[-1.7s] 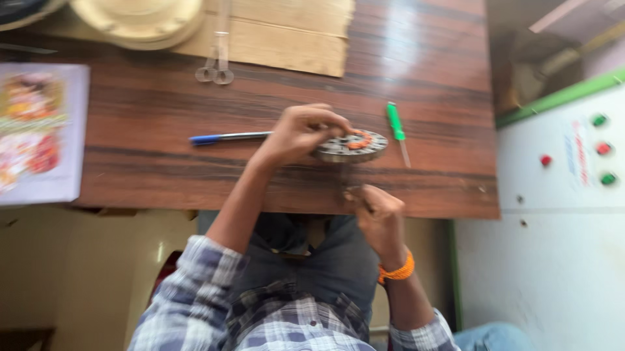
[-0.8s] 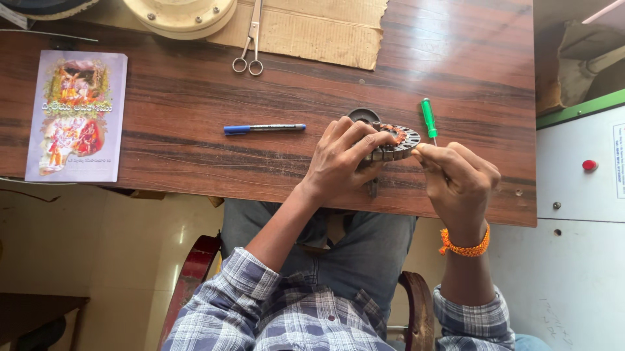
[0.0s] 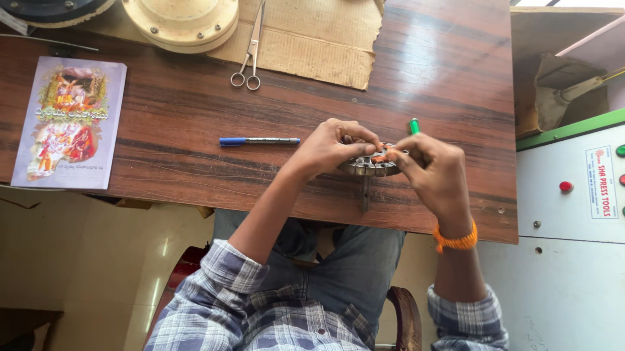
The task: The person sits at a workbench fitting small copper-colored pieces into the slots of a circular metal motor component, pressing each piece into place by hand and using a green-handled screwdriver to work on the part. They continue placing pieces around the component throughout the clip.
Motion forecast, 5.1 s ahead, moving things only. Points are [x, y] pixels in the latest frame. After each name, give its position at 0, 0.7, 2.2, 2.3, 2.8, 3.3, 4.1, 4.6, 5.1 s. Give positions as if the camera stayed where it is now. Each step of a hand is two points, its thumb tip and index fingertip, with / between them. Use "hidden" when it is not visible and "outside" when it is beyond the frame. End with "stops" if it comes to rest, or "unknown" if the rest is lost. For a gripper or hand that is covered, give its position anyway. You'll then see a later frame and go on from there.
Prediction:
thin copper wire: [385, 148] hidden [376, 139] [377, 137] [372, 173] [361, 186] [399, 167] [390, 138] [386, 154]
left hand: [376, 149]/[379, 146] [370, 155]/[373, 151] [383, 157]/[375, 117] [383, 149]/[382, 135] [368, 155]/[374, 148] [370, 152]/[373, 149] [362, 176]/[383, 153] [388, 180]/[374, 118] [378, 151]/[382, 149]
right hand: [392, 151]/[393, 149] [371, 192]/[367, 188] [383, 134]/[384, 131] [383, 132]/[389, 130] [379, 184]/[382, 183] [358, 201]/[355, 196] [405, 168]/[408, 164] [395, 134]/[396, 131] [393, 156]/[398, 154]

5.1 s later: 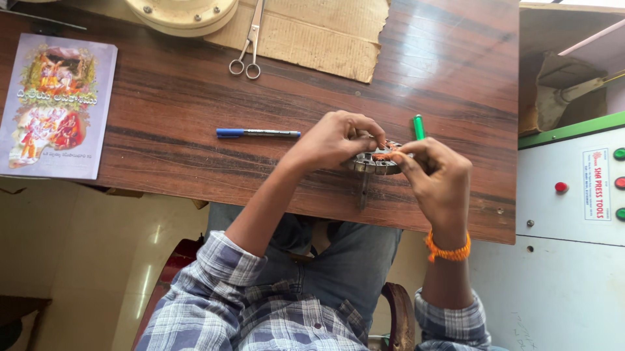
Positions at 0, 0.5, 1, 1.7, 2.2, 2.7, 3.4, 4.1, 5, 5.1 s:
thin copper wire: [388, 151] [372, 180] [379, 161] [389, 132] [390, 153] hidden hidden [398, 167] [388, 150] [381, 162]
left hand: [379, 147]/[383, 145] [370, 152]/[380, 148] [369, 177]/[387, 152] [384, 174]/[382, 129] [377, 147]/[382, 140] [376, 149]/[382, 141] [356, 172]/[375, 153] [364, 177]/[382, 154] [375, 147]/[381, 141] [372, 148]/[378, 143]
right hand: [395, 153]/[400, 152] [376, 188]/[379, 188] [402, 197]/[403, 196] [395, 127]/[403, 129] [398, 154]/[403, 152] [371, 191]/[368, 188] [391, 193]/[394, 188] [404, 163]/[408, 163] [393, 151]/[396, 150] [388, 164]/[393, 162]

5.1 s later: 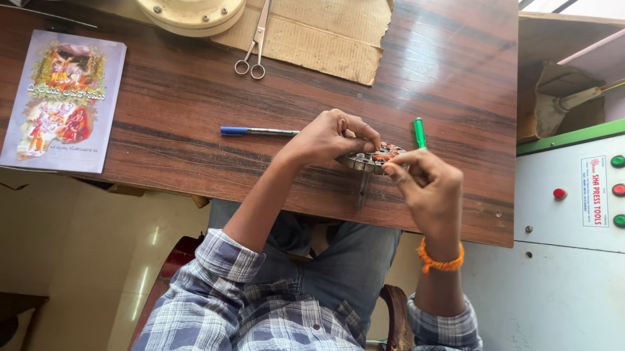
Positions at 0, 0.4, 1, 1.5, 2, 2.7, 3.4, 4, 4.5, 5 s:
thin copper wire: [382, 163] [367, 175] [378, 174] [388, 173] [382, 129] [376, 168] [389, 173] [399, 178] [392, 128] [389, 158]
left hand: [373, 149]/[379, 145] [370, 154]/[379, 146] [365, 174]/[384, 154] [359, 171]/[374, 154] [382, 184]/[382, 133] [371, 149]/[378, 143] [369, 167]/[375, 149] [364, 177]/[382, 155] [384, 174]/[383, 130] [373, 150]/[379, 146]
right hand: [388, 166]/[393, 163] [372, 190]/[370, 187] [376, 206]/[377, 203] [396, 171]/[397, 170] [385, 127]/[389, 127] [379, 174]/[385, 171] [369, 197]/[362, 190] [407, 179]/[410, 174] [398, 124]/[397, 122] [396, 160]/[401, 160]

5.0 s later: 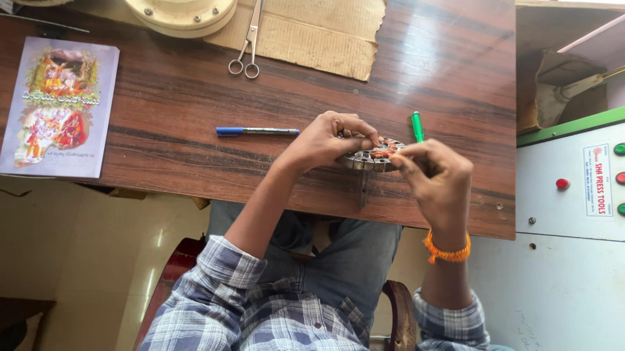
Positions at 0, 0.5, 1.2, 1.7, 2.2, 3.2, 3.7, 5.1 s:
thin copper wire: [387, 153] hidden hidden [387, 128] [393, 162] [402, 175] [407, 182] [371, 171]
left hand: [371, 146]/[377, 141] [374, 150]/[380, 140] [371, 171]/[384, 151] [389, 149]/[361, 95] [373, 150]/[379, 141] [371, 170]/[391, 151] [355, 170]/[380, 152] [370, 150]/[375, 146]
right hand: [394, 155]/[399, 155] [366, 189]/[364, 188] [418, 182]/[425, 183] [391, 125]/[403, 126] [401, 163]/[404, 159] [377, 198]/[372, 191] [413, 180]/[418, 176] [375, 182]/[378, 180]

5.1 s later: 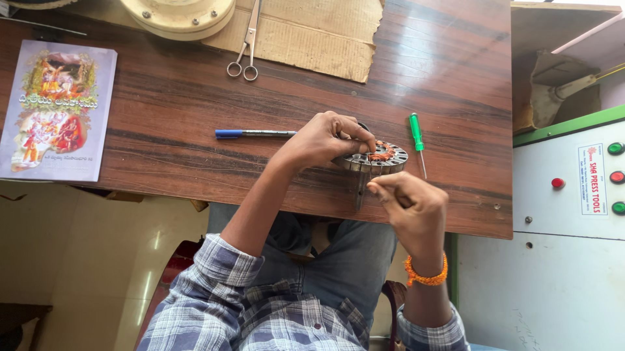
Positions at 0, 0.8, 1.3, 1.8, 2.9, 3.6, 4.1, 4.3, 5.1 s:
thin copper wire: [370, 173] hidden hidden hidden hidden [406, 180] [395, 159] [397, 159] [377, 134]
left hand: [368, 151]/[374, 147] [363, 176]/[377, 154] [360, 174]/[373, 154] [377, 155]/[364, 119] [373, 153]/[379, 142] [364, 172]/[381, 152] [363, 175]/[381, 153] [369, 178]/[381, 151] [380, 144]/[378, 126]
right hand: [374, 183]/[377, 182] [395, 199]/[398, 195] [392, 161]/[390, 156] [378, 132]/[382, 129] [368, 189]/[367, 186] [415, 180]/[417, 174] [404, 158]/[402, 154] [404, 160]/[404, 156] [381, 129]/[391, 127]

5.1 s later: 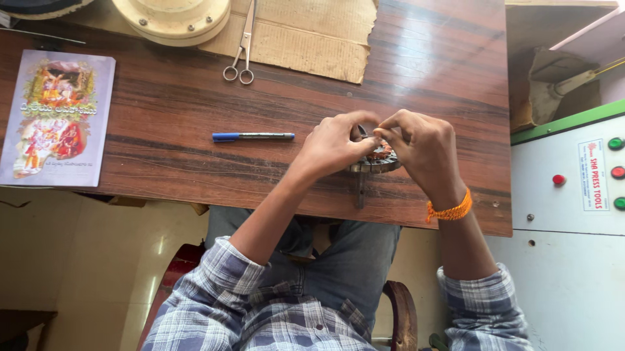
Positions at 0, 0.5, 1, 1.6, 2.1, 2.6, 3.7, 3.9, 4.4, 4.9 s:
thin copper wire: [374, 134] [371, 166] [380, 170] [392, 175] [390, 170] [384, 145] [370, 172] [374, 168] [383, 157] [392, 145]
left hand: [377, 144]/[375, 126] [366, 151]/[374, 143] [367, 175]/[376, 148] [353, 175]/[376, 155] [356, 179]/[377, 156] [362, 178]/[379, 147] [363, 154]/[371, 147] [367, 153]/[374, 145] [359, 177]/[376, 156] [365, 176]/[379, 153]
right hand: [377, 128]/[387, 126] [376, 176]/[380, 170] [369, 193]/[366, 192] [399, 174]/[402, 173] [397, 169]/[401, 166] [391, 139]/[395, 138] [372, 183]/[378, 182] [354, 196]/[351, 191] [400, 193]/[402, 190] [398, 147]/[401, 144]

